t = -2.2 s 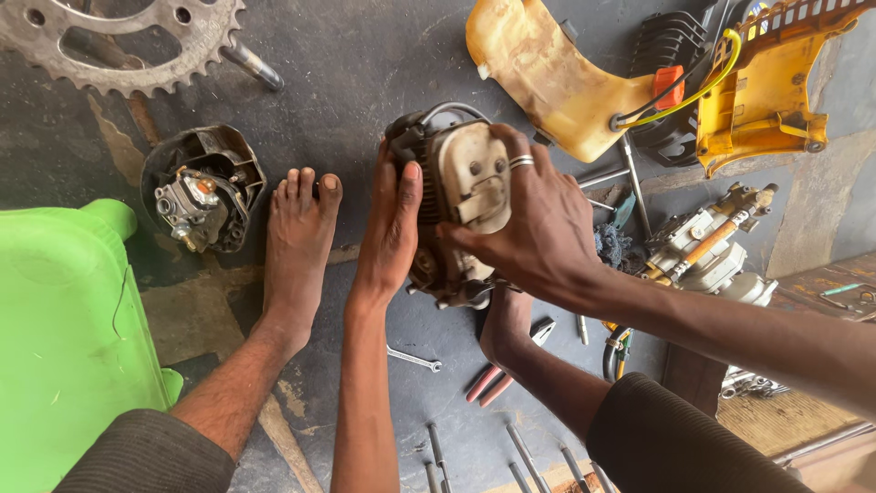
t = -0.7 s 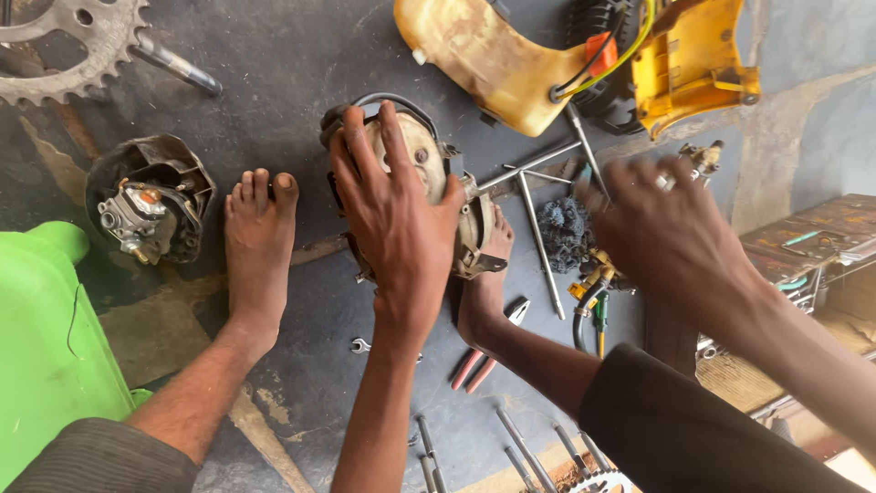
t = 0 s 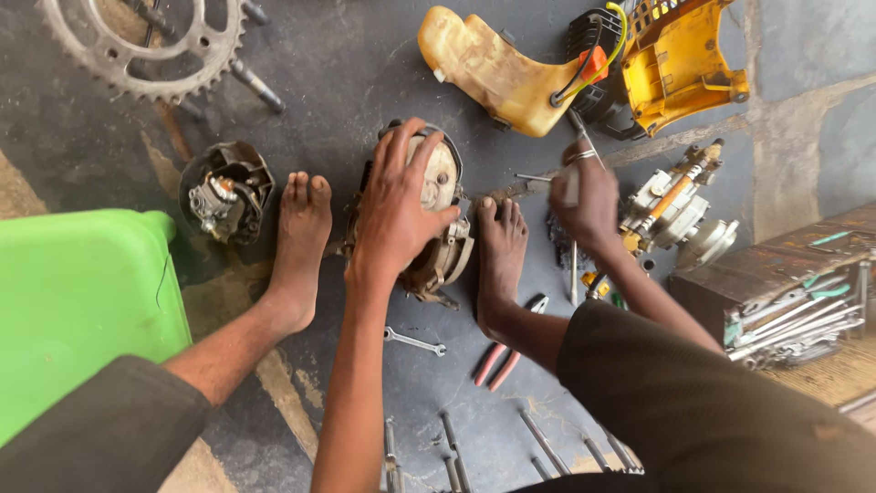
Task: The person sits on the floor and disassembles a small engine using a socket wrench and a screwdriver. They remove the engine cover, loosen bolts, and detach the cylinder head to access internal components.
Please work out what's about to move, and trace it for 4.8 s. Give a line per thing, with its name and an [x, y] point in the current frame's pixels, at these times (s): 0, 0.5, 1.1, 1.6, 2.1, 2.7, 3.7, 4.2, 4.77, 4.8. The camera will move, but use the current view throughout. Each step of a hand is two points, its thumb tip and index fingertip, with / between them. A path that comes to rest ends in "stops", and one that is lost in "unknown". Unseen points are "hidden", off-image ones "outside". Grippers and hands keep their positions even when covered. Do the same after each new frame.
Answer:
small engine with cream-colored muffler cover: [418, 208] [422, 196] [423, 198] [423, 195] [424, 193] [426, 191] [429, 183] [422, 188] stops
long steel T-handle wrench: [574, 219] [824, 107] [614, 115] [609, 125] [608, 126] [612, 150] [621, 162] [597, 143] [585, 159] [585, 164]
left hand: [453, 212]/[434, 135] [445, 170]/[400, 105] [452, 192]/[405, 112] [457, 194]/[408, 115] [457, 192]/[409, 112] [459, 189]/[409, 110] [466, 174]/[401, 102] [455, 184]/[396, 107] [448, 182]/[393, 108] [448, 182]/[396, 107]
right hand: [560, 183]/[566, 155] outside outside [784, 23]/outside [794, 44]/outside [736, 72]/[774, 62] [721, 118]/[753, 61] [698, 94]/[719, 82] [641, 93]/[654, 97] [631, 97]/[644, 98]

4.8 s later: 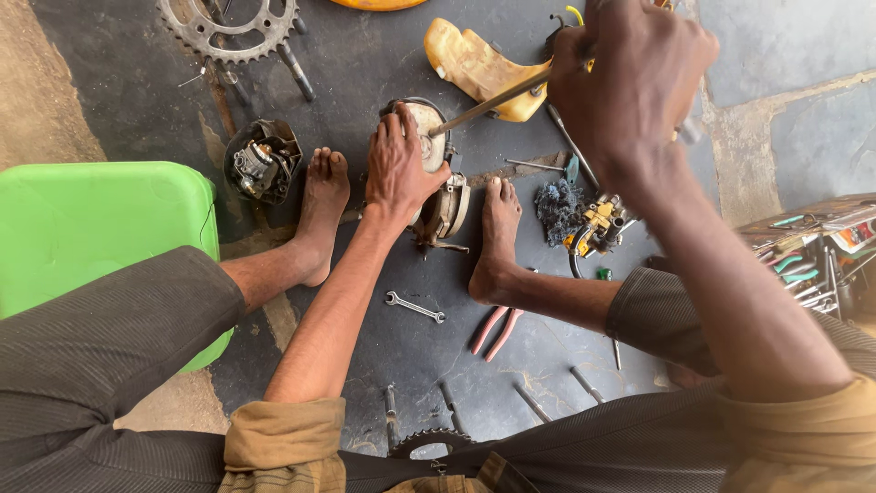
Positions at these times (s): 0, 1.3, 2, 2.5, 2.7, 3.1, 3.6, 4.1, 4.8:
long steel T-handle wrench: [541, 78] [606, 135] [553, 105] [588, 117] [574, 105] [577, 104] [511, 88] [544, 143] [558, 119]
left hand: [448, 169]/[406, 102] [441, 188]/[420, 104] [448, 184]/[427, 100] [460, 176]/[428, 96] [456, 173]/[429, 96] [457, 169]/[428, 95] [449, 176]/[425, 102] [447, 175]/[423, 99] [448, 184]/[426, 106]
right hand: [571, 35]/[577, 29] [638, 88]/[703, 55] [591, 34]/outside [632, 75]/[707, 34] [622, 68]/[658, 52] [610, 57]/[660, 43] [564, 75]/[562, 70] [567, 107]/[569, 137] [604, 102]/[580, 99]

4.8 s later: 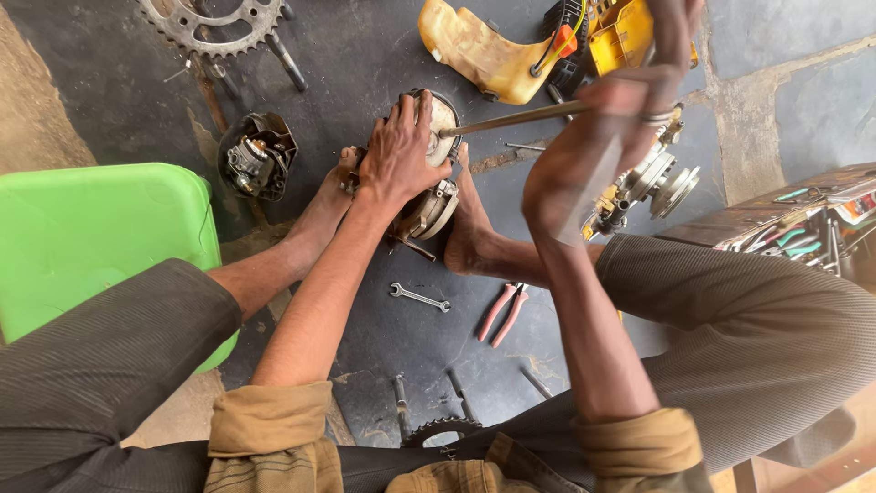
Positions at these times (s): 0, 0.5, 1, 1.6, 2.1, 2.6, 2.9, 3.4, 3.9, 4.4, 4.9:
long steel T-handle wrench: [568, 108] [571, 108] [573, 104] [493, 96] [610, 74] [594, 49] [596, 54] [584, 49] [576, 70] [559, 66] [532, 85]
left hand: [448, 171]/[422, 91] [449, 167]/[422, 87] [449, 168]/[421, 88] [447, 163]/[418, 85] [452, 146]/[420, 91] [458, 148]/[425, 93] [459, 147]/[425, 94] [461, 147]/[428, 94] [461, 147]/[427, 93] [459, 148]/[424, 92] [461, 161]/[409, 87]
right hand: [618, 90]/[589, 85] [708, 9]/[674, 87] [625, 17]/[619, 25] [456, 39]/[467, 17] [656, 26]/outside [673, 11]/outside outside outside [650, 4]/outside [570, 43]/[593, 17] [545, 43]/[568, 33]

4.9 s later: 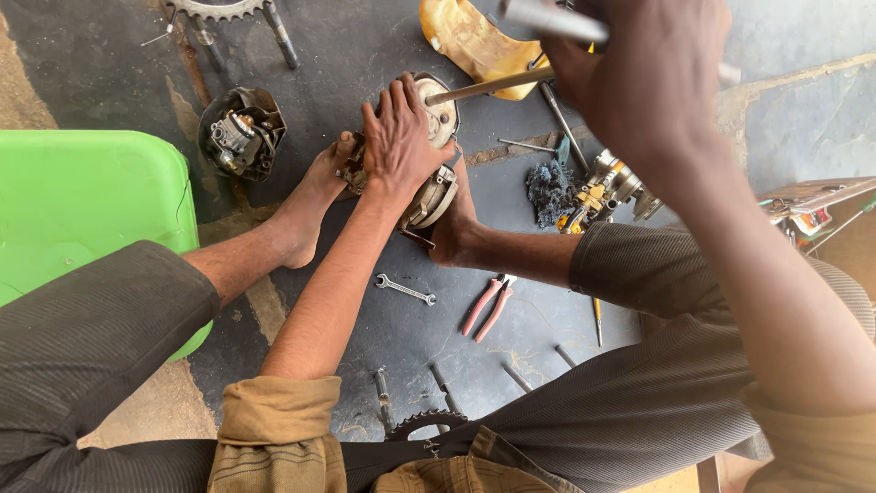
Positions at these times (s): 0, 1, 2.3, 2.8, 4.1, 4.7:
long steel T-handle wrench: [545, 74] [467, 71] [512, 58] [565, 80] [465, 24] [459, 28]
left hand: [452, 154]/[404, 75] [446, 165]/[398, 83] [432, 172]/[387, 88] [433, 172]/[387, 87] [434, 166]/[390, 82] [440, 165]/[398, 81]
right hand: [562, 32]/[586, 24] [511, 20]/[524, 62] [597, 82]/[583, 44] [731, 96]/[717, 12] outside outside

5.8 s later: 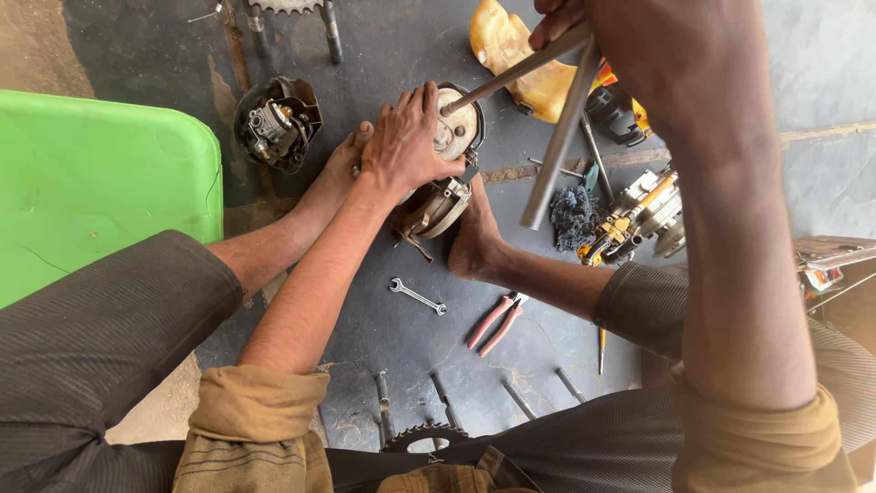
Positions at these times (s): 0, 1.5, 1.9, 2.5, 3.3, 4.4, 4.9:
long steel T-handle wrench: [561, 47] hidden [514, 44] [489, 96] [435, 55] [507, 180] [509, 182]

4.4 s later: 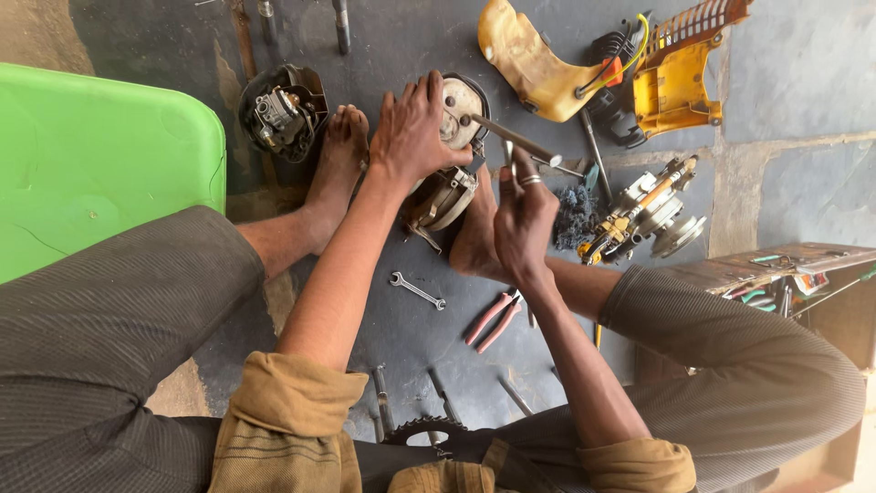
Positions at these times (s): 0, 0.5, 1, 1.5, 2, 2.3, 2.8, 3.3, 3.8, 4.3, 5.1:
long steel T-handle wrench: [512, 175] [514, 177] [533, 181] [521, 162] [526, 168] [534, 164] [530, 164] [536, 169] [528, 162] [517, 161] [654, 145]
left hand: [469, 162]/[430, 69] [473, 163]/[436, 68] [475, 165]/[438, 72] [475, 163]/[438, 71] [479, 166]/[442, 71] stops
right hand: [514, 174]/[520, 149] [514, 173]/[518, 144] [521, 168]/[523, 140] [511, 148]/[514, 117] [511, 149]/[510, 125] [517, 154]/[518, 126] [515, 147]/[517, 120] [520, 151]/[525, 123] [519, 146]/[518, 120] [515, 152]/[516, 126] [801, 110]/[705, 94]

